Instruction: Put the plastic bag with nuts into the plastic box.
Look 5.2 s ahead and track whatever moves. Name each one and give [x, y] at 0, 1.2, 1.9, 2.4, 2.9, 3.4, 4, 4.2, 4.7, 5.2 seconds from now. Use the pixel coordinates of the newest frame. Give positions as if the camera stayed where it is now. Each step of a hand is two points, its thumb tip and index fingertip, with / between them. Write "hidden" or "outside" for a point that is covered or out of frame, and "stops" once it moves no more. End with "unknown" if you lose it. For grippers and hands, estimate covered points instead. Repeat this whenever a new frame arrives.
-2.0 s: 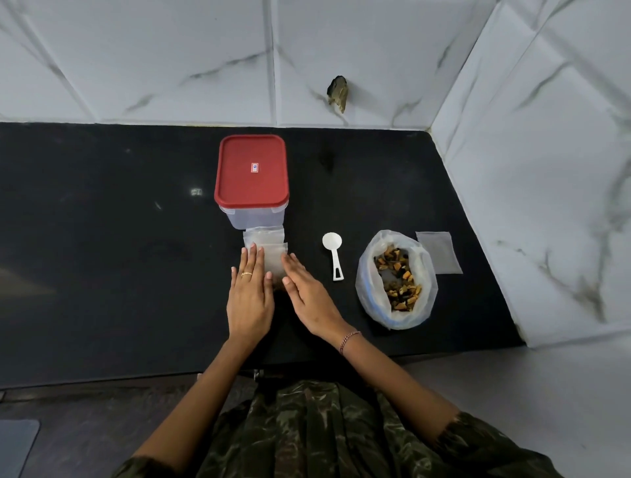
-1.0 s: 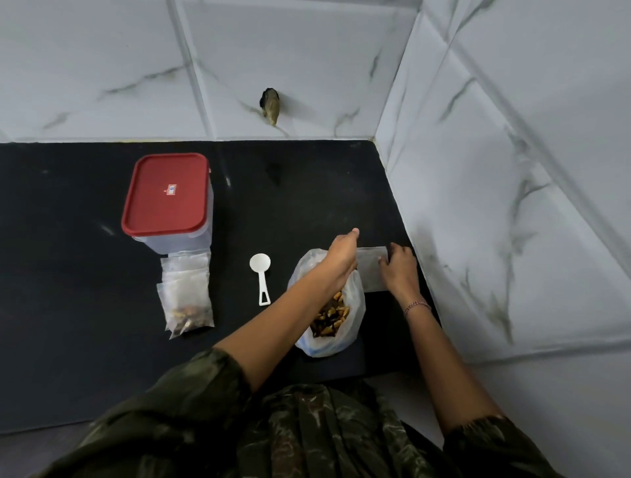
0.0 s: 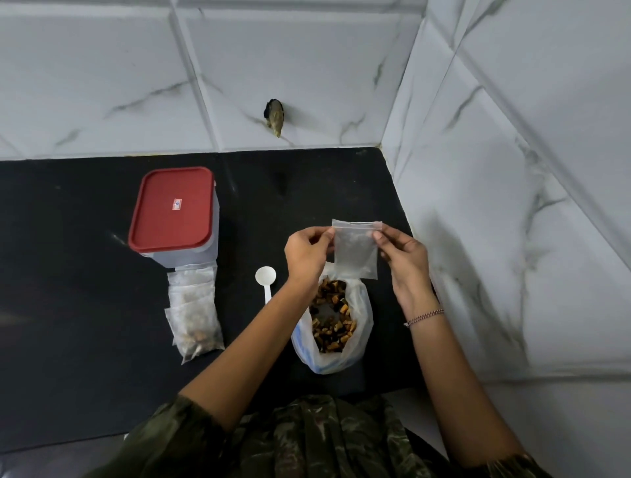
small clear zip bag: [355, 249] [253, 264] [240, 266] [236, 275] [223, 292] [233, 304] [281, 328] [284, 329] [285, 324] [283, 322]
white measuring spoon: [266, 285] [266, 285] [266, 285] [266, 285] [266, 285] [267, 278] [363, 322] [357, 330] [362, 298] [340, 286]
large open plastic bag of nuts: [332, 318] [332, 318] [332, 318] [332, 318] [332, 318] [332, 318] [332, 318] [332, 318] [313, 309] [277, 353]
left hand: [328, 231]/[331, 229] [280, 273]/[263, 237] [281, 273]/[253, 243] [273, 276]/[252, 251] [255, 292]/[236, 275] [263, 307]/[245, 287] [305, 337]/[290, 309] [307, 338]/[293, 310] [309, 333]/[293, 306] [307, 330]/[292, 304]
right hand: [373, 233]/[376, 225] [261, 276]/[256, 262] [247, 259]/[256, 236] [242, 254]/[251, 239] [260, 276]/[274, 272] [267, 284]/[277, 284] [358, 326]/[370, 326] [354, 335]/[367, 332] [345, 309]/[358, 300] [345, 282]/[348, 277]

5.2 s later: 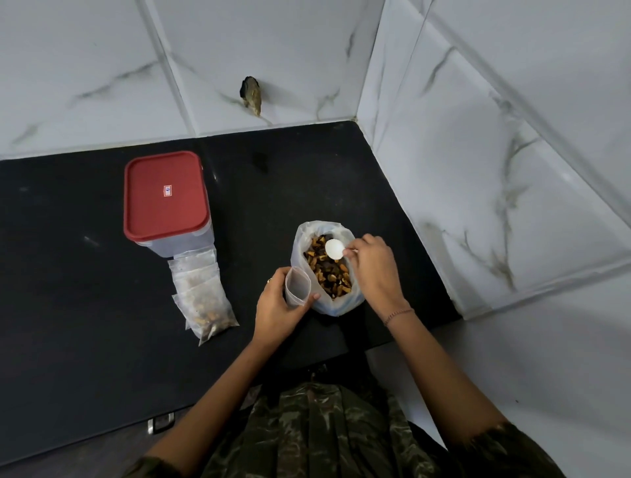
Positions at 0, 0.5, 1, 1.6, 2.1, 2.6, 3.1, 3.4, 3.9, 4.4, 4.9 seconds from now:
small clear zip bag: [298, 287] [303, 292] [305, 294] [314, 300] [316, 302] [307, 299] [313, 299] [310, 297] [300, 268] [301, 258] [306, 251]
white measuring spoon: [342, 250] [326, 261] [329, 260] [330, 269] [344, 277] [347, 271] [341, 279] [346, 277] [333, 253] [304, 258] [309, 244]
left hand: [320, 292]/[301, 272] [324, 297]/[305, 280] [323, 298]/[306, 284] [326, 305]/[311, 284] [326, 308]/[311, 282] [327, 305]/[312, 288] [326, 306]/[313, 290] [326, 305]/[312, 289] [316, 276]/[299, 259] [321, 268]/[301, 247] [328, 258]/[302, 238]
right hand: [347, 246]/[349, 241] [330, 262]/[329, 259] [332, 260]/[331, 259] [337, 266]/[335, 264] [349, 269]/[355, 280] [348, 265]/[350, 266] [343, 271]/[344, 273] [349, 270]/[352, 275] [341, 249]/[341, 257] [318, 270]/[317, 259] [330, 240]/[325, 230]

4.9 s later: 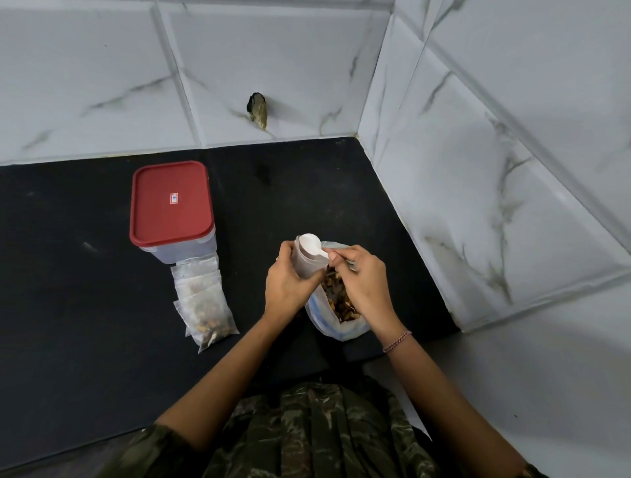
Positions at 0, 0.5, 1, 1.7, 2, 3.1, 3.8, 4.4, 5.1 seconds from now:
small clear zip bag: [308, 260] [296, 267] [305, 280] [302, 287] [301, 284] [293, 285] [296, 286] [300, 272] [299, 261]
white measuring spoon: [317, 249] [351, 271] [340, 278] [343, 285] [338, 289] [337, 283] [353, 282] [346, 257] [305, 264]
left hand: [329, 268]/[305, 247] [313, 274]/[294, 256] [320, 290]/[303, 272] [314, 293]/[302, 284] [316, 289]/[307, 279] [311, 295]/[303, 283] [319, 293]/[306, 281] [319, 278]/[304, 261] [318, 267]/[301, 255]
right hand: [332, 250]/[327, 240] [360, 269]/[358, 264] [341, 296]/[341, 280] [353, 283]/[350, 286] [345, 284]/[342, 288] [344, 276]/[342, 281] [366, 279]/[363, 290] [362, 256]/[354, 259] [328, 282]/[318, 265]

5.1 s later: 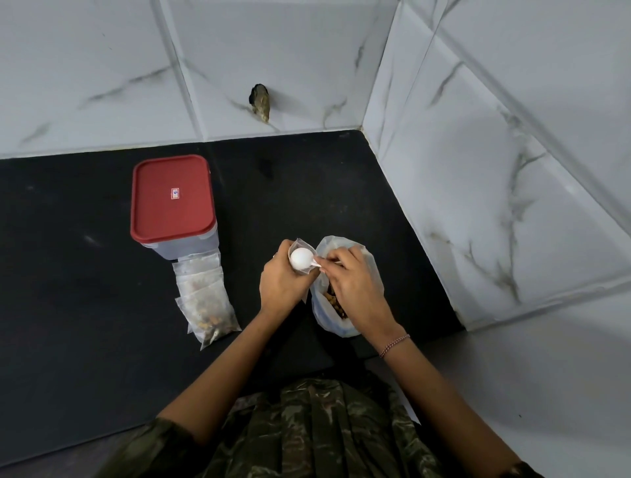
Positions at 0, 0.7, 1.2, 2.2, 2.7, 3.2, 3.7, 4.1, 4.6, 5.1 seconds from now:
small clear zip bag: [302, 258] [296, 266] [309, 293] [308, 292] [305, 289] [307, 288] [307, 290] [304, 286] [301, 263] [295, 259]
white measuring spoon: [309, 261] [346, 262] [349, 284] [362, 296] [358, 289] [355, 293] [354, 285] [348, 269] [313, 259] [309, 259]
left hand: [321, 264]/[304, 252] [313, 270]/[297, 259] [328, 298]/[308, 283] [329, 295]/[314, 279] [329, 290]/[312, 278] [329, 293]/[313, 278] [328, 296]/[315, 280] [328, 291]/[304, 274] [323, 267]/[300, 259] [318, 264]/[294, 249]
right hand: [331, 280]/[322, 262] [358, 261]/[356, 257] [356, 295]/[355, 282] [367, 286]/[366, 292] [368, 283]/[370, 293] [364, 286]/[364, 297] [365, 282]/[361, 291] [359, 267]/[355, 274] [326, 260]/[319, 252] [324, 275]/[321, 257]

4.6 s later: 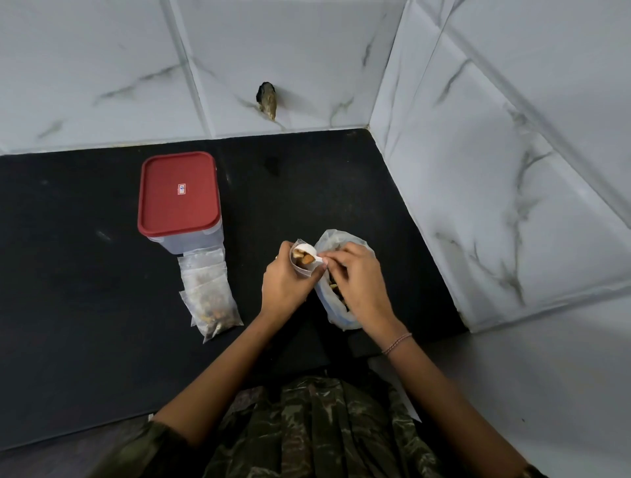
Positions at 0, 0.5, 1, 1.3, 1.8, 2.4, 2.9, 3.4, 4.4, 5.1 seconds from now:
small clear zip bag: [304, 259] [297, 256] [277, 256] [255, 263] [254, 262] [281, 250] [289, 245] [293, 244] [290, 252] [289, 254]
white measuring spoon: [314, 255] [310, 255] [314, 251] [285, 272] [285, 288] stops
left hand: [325, 264]/[303, 255] [320, 261]/[296, 246] [299, 260]/[274, 247] [279, 259]/[251, 249] [276, 259]/[250, 248] [288, 253]/[270, 238] [270, 235]/[278, 241] [275, 230]/[279, 232] [275, 233]/[277, 236] [278, 237]/[279, 239]
right hand: [328, 257]/[321, 249] [326, 272]/[323, 254] [322, 261]/[319, 257] [294, 279]/[291, 289] [300, 272]/[302, 273] [300, 244]/[289, 239] [308, 230]/[307, 211] [303, 232]/[312, 206] [291, 240]/[294, 228] [293, 244]/[292, 242]

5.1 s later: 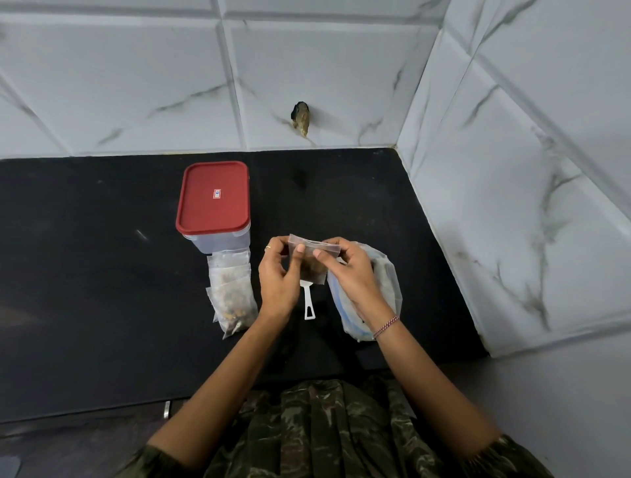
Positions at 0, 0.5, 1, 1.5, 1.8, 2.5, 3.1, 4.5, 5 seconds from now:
small clear zip bag: [311, 259] [308, 260] [307, 261] [299, 261] [271, 280] [233, 310] [225, 308] [233, 312] [233, 312]
large open plastic bag of nuts: [365, 293] [365, 293] [365, 293] [365, 293] [365, 293] [365, 293] [365, 293] [364, 291] [354, 284]
left hand: [302, 242]/[303, 244] [302, 243]/[304, 247] [305, 242]/[303, 249] [277, 241]/[289, 261] [250, 264]/[264, 279] [212, 293]/[224, 313] [211, 296]/[202, 287] [351, 327]/[347, 326] [358, 316]/[353, 317]
right hand: [315, 249]/[315, 248] [314, 248]/[309, 244] [321, 241]/[312, 250] [316, 240]/[305, 257] [283, 262]/[277, 274] [246, 285]/[244, 301] [234, 324]/[233, 295] [382, 301]/[390, 312] [374, 312]/[382, 304]

